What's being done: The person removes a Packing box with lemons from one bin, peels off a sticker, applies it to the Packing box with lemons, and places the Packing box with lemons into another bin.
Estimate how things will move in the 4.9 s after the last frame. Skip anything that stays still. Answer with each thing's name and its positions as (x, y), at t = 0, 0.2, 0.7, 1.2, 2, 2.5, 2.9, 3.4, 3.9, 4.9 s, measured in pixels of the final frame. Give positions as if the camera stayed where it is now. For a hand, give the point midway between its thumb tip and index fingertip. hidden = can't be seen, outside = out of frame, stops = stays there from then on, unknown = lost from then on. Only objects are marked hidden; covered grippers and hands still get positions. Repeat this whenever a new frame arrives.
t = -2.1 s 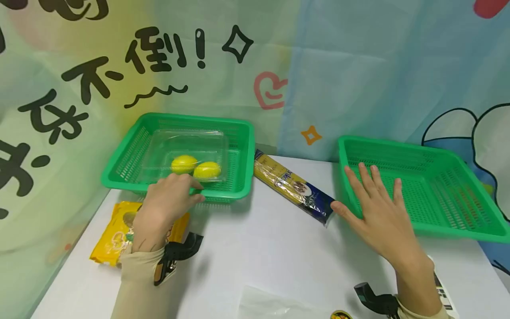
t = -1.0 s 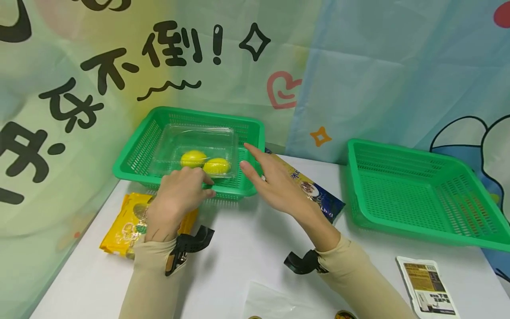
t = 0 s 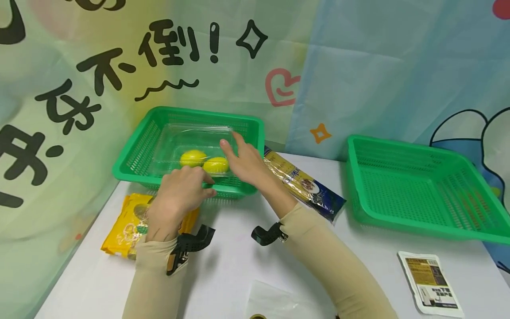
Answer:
clear plastic box with lemons: (194, 151) (194, 151) (195, 150) (195, 151) (195, 144) (199, 139) (202, 134) (210, 131) (224, 131) (259, 143)
right hand: (234, 136) (232, 135) (234, 138) (235, 141) (239, 137) (245, 131) (250, 127) (261, 123) (278, 126) (316, 140)

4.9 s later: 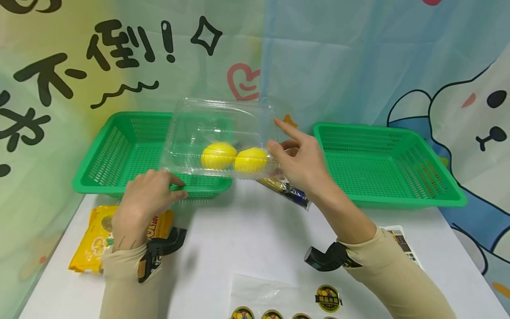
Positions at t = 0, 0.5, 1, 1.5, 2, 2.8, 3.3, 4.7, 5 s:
clear plastic box with lemons: (221, 140) (240, 146) (261, 157) (274, 169) (283, 180) (288, 201) (287, 212) (285, 224) (284, 225)
right hand: (276, 132) (298, 139) (319, 149) (331, 160) (342, 172) (342, 191) (339, 202) (331, 215) (330, 216)

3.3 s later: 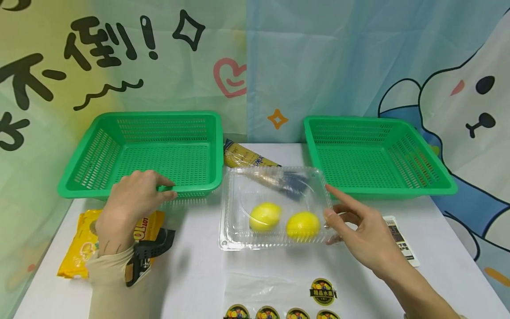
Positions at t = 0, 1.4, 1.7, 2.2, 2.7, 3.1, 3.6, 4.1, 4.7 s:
clear plastic box with lemons: (277, 208) (276, 221) stops
round black and gold sticker: (323, 292) (323, 292) (323, 292) (323, 292) (323, 292) (323, 292) (323, 292) (335, 306) (328, 273)
clear sticker sheet: (280, 298) (280, 298) (280, 298) (280, 298) (280, 298) (248, 288) (257, 291) (325, 314) (300, 304)
left hand: (186, 190) (186, 189) (186, 189) (187, 188) (282, 224) (313, 306) (309, 281) (313, 302) (316, 284)
right hand: (329, 196) (322, 209) (321, 211) (321, 211) (336, 219) (340, 239) (340, 246) (341, 248) (340, 269)

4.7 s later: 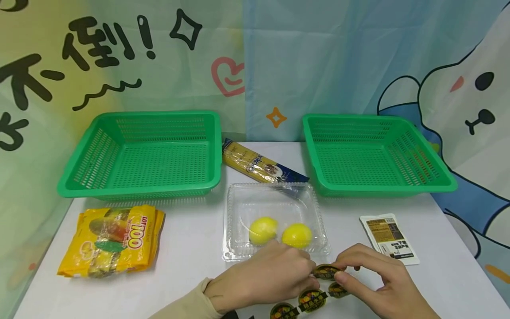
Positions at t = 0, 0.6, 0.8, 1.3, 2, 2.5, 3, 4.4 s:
round black and gold sticker: (326, 271) (340, 238) (330, 227) (307, 209) (287, 204) (277, 209) (274, 212) (276, 213)
clear sticker sheet: (299, 302) (303, 302) (303, 303) (304, 299) (284, 302) stops
left hand: (315, 282) (314, 284) (318, 284) (313, 278) (297, 235) (268, 212) (265, 212) (258, 240)
right hand: (338, 267) (352, 236) (343, 223) (321, 203) (299, 199) (290, 206) (286, 208) (371, 180)

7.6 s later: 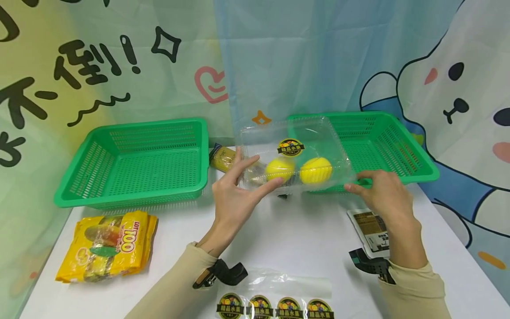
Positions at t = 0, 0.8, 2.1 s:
clear plastic box with lemons: (295, 156) (326, 140) (353, 141)
round black and gold sticker: (290, 148) (321, 130) (350, 130)
left hand: (276, 170) (307, 148) (342, 141)

